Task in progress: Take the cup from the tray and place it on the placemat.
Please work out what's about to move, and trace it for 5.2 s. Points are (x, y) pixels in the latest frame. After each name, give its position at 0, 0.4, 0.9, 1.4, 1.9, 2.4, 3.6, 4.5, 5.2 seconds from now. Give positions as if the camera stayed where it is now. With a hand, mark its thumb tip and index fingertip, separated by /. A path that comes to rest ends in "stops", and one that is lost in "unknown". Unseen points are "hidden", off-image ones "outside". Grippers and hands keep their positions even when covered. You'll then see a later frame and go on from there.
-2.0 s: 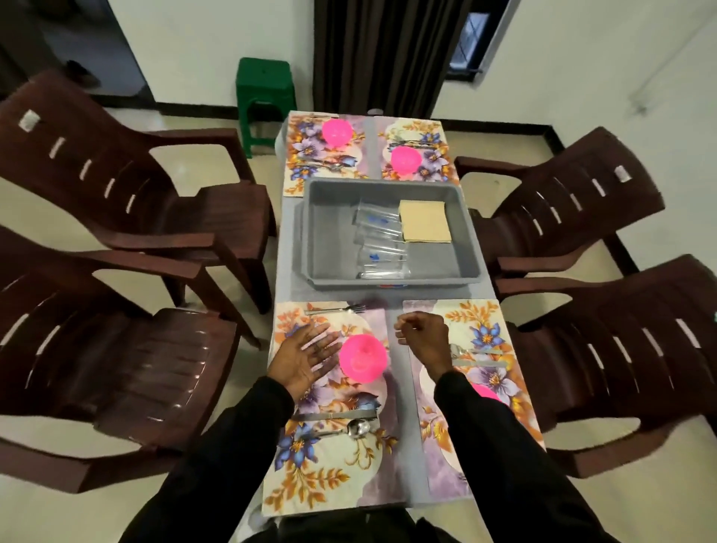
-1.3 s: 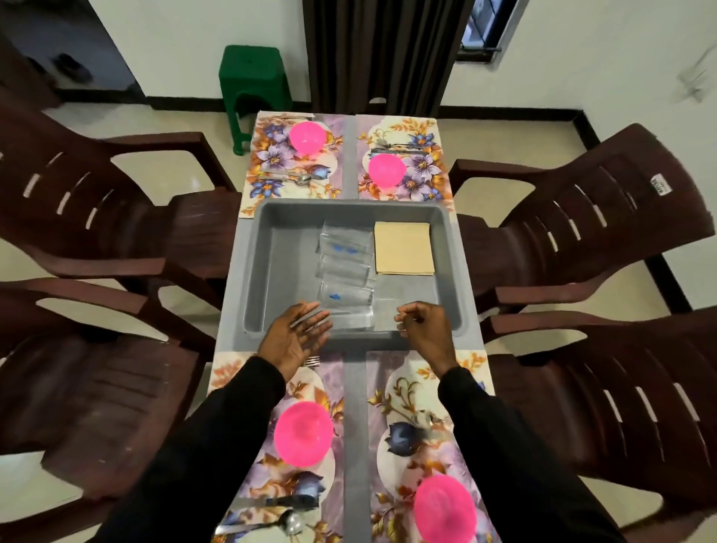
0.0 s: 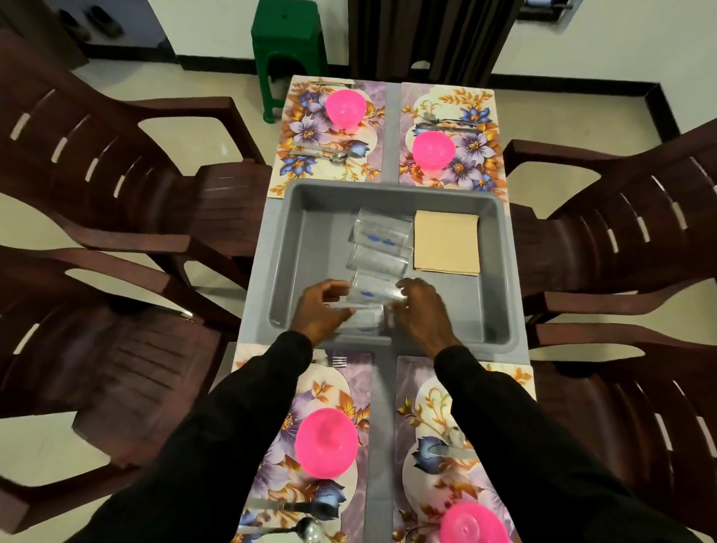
clear plastic cup: (356, 317) (356, 315) (373, 301) (360, 314) (322, 326) (320, 325) (297, 377) (365, 446) (391, 459)
clear plastic cup: (378, 290) (382, 288) (409, 304) (428, 302) (397, 308) (398, 306) (420, 321) (517, 411) (504, 405)
left hand: (354, 312)/(350, 289) (378, 331)/(379, 295) (371, 319)/(372, 289) (367, 348)/(360, 300) (334, 359)/(319, 306) (336, 354)/(316, 304) (302, 423)/(284, 361) (380, 510)/(362, 444) (414, 521)/(391, 458)
right hand: (391, 303)/(398, 286) (399, 311)/(404, 275) (418, 309)/(434, 276) (430, 326)/(451, 289) (408, 325)/(426, 290) (418, 323)/(432, 287) (410, 359)/(429, 315) (523, 462)/(540, 420) (515, 459)/(525, 410)

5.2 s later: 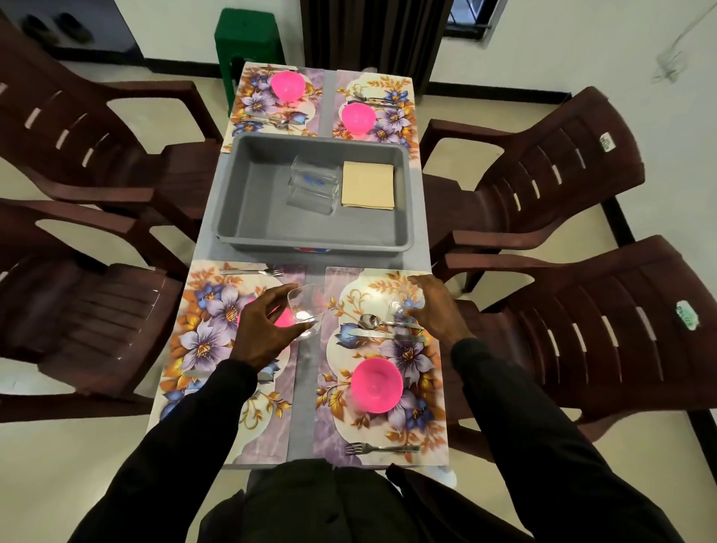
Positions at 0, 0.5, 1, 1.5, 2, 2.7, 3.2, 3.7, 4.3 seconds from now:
clear plastic cup: (305, 306) (302, 307) (300, 308) (279, 309) (221, 332) (184, 404) (190, 403) stops
left hand: (313, 326)/(299, 290) (309, 327)/(295, 293) (306, 329)/(291, 294) (292, 331)/(272, 294) (228, 357)/(202, 320) (170, 441)/(163, 398) (168, 439)/(167, 397) (168, 434)/(167, 392) (150, 435)/(154, 385)
right hand: (403, 316)/(411, 282) (400, 316)/(409, 282) (402, 315)/(411, 282) (405, 313)/(412, 277) (358, 310)/(358, 291) (294, 354)/(293, 337) (288, 375)/(286, 356) (275, 375)/(274, 354) (257, 374)/(258, 355)

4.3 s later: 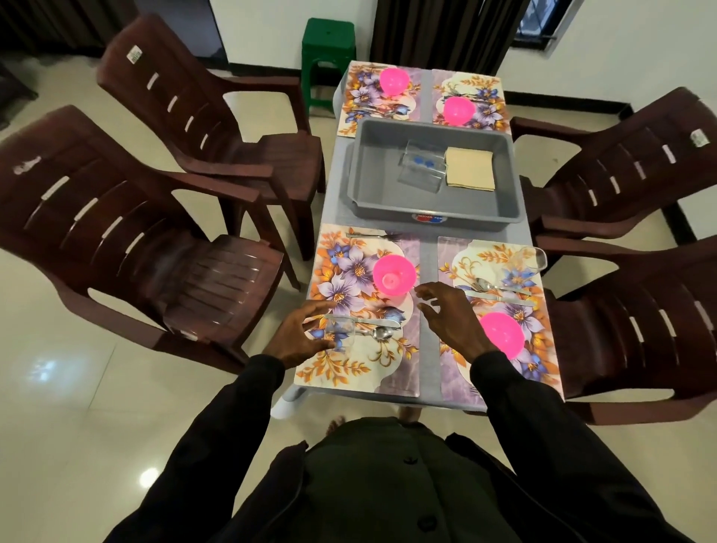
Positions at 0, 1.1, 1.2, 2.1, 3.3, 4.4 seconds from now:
clear plastic cup: (420, 178) (420, 178) (420, 178) (420, 178) (420, 178) (421, 147)
clear plastic cup: (423, 160) (423, 160) (423, 160) (423, 160) (403, 174) (354, 166)
left hand: (341, 343)/(335, 307) (351, 316)/(344, 291) (352, 303)/(348, 284) (424, 158)/(423, 151) (430, 161)/(415, 143) (381, 154)/(356, 127)
right hand: (421, 304)/(418, 290) (440, 308)/(436, 292) (439, 302)/(435, 288) (474, 160)/(473, 152) (430, 179)/(424, 157) (423, 149)/(429, 120)

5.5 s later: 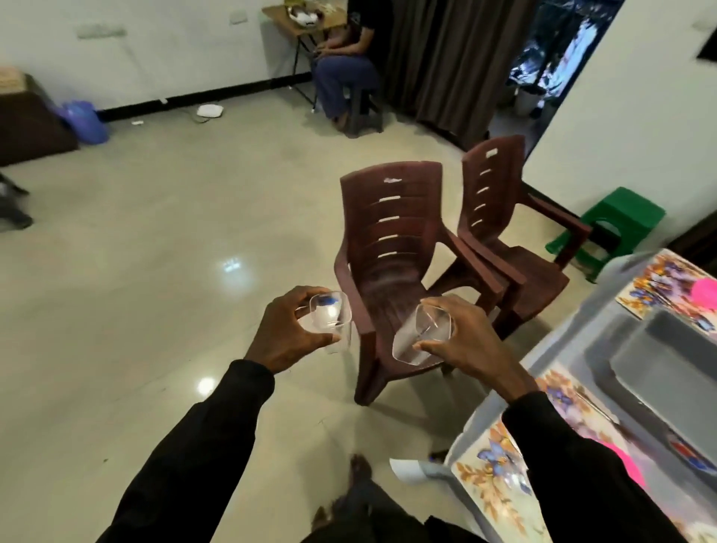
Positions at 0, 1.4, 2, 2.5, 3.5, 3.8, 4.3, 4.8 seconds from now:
clear plastic cup: (423, 333) (375, 165) (384, 130) (425, 114) (497, 95) (529, 100) (583, 110) (628, 128)
clear plastic cup: (330, 319) (321, 110) (353, 83) (402, 69) (491, 61) (525, 68) (581, 81) (642, 95)
left hand: (343, 337)/(332, 295) (317, 120)/(329, 103) (347, 90)/(361, 78) (396, 76)/(411, 65) (485, 65)/(500, 60) (518, 72)/(534, 67) (572, 85)/(590, 82) (631, 98)/(654, 98)
right hand: (415, 347)/(422, 300) (351, 139)/(377, 127) (365, 103)/(388, 96) (410, 88)/(430, 82) (489, 69)/(508, 69) (523, 73)/(542, 77) (579, 85)/(601, 85) (627, 102)/(651, 107)

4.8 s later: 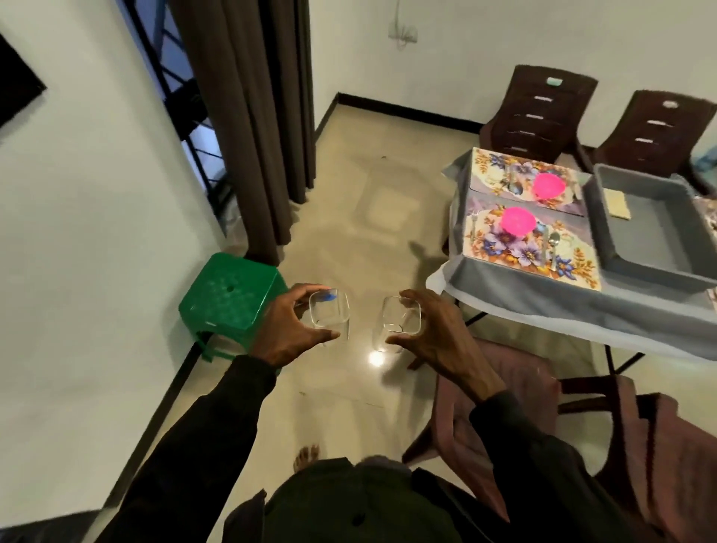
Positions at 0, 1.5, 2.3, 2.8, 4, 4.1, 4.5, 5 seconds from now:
clear plastic cup: (398, 321) (518, 188) (587, 220) (589, 238) (585, 234) (586, 233) (578, 237) (578, 237)
clear plastic cup: (329, 315) (480, 164) (540, 164) (548, 166) (540, 158) (541, 157) (539, 153) (521, 133)
left hand: (338, 336)/(329, 291) (480, 165)/(492, 147) (537, 161)/(556, 152) (549, 164)/(565, 156) (540, 155)/(556, 147) (541, 155)/(556, 147) (536, 152)/(552, 142) (516, 129)/(535, 122)
right hand: (385, 341)/(401, 293) (507, 176)/(532, 175) (576, 206)/(606, 214) (579, 223)/(606, 234) (573, 222)/(604, 231) (576, 220)/(606, 229) (589, 207)/(603, 209) (567, 172)/(572, 171)

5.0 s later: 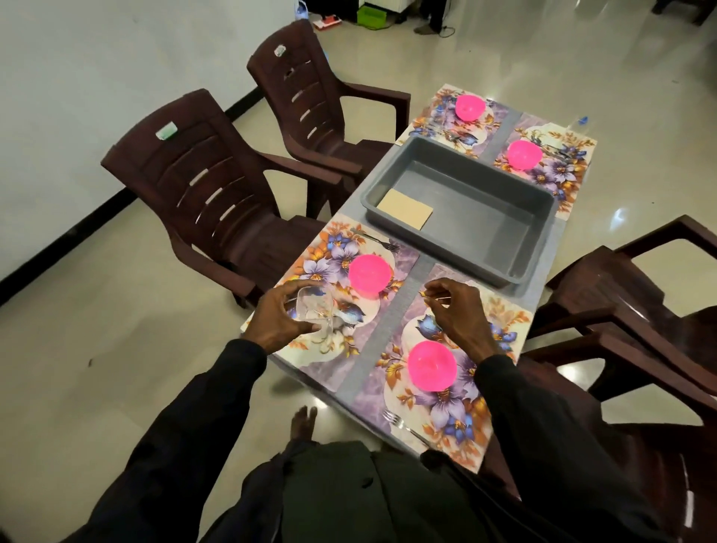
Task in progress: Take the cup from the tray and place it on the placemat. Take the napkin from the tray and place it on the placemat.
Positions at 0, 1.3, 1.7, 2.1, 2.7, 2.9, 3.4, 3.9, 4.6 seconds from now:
clear plastic cup: (316, 310) (288, 301) (287, 297) (285, 303) (285, 303) (285, 303) (285, 303) (285, 303) hidden
stack of beige napkins: (404, 209) (404, 209) (404, 209) (404, 209) (404, 209) (404, 209) (404, 209) (400, 206) (353, 181)
left hand: (322, 330)/(320, 290) (279, 318)/(290, 290) (275, 313)/(292, 280) (284, 288)/(295, 257) (315, 240)/(321, 228) (328, 214)/(333, 206) (324, 203)/(330, 195) (317, 197)/(321, 192) (299, 193)/(330, 213)
right hand: (429, 299)/(428, 290) (377, 321)/(382, 310) (370, 318)/(376, 305) (366, 304)/(373, 291) (399, 260)/(396, 258) (419, 228)/(411, 228) (418, 220)/(425, 221) (406, 202)/(420, 209) (365, 161)/(374, 162)

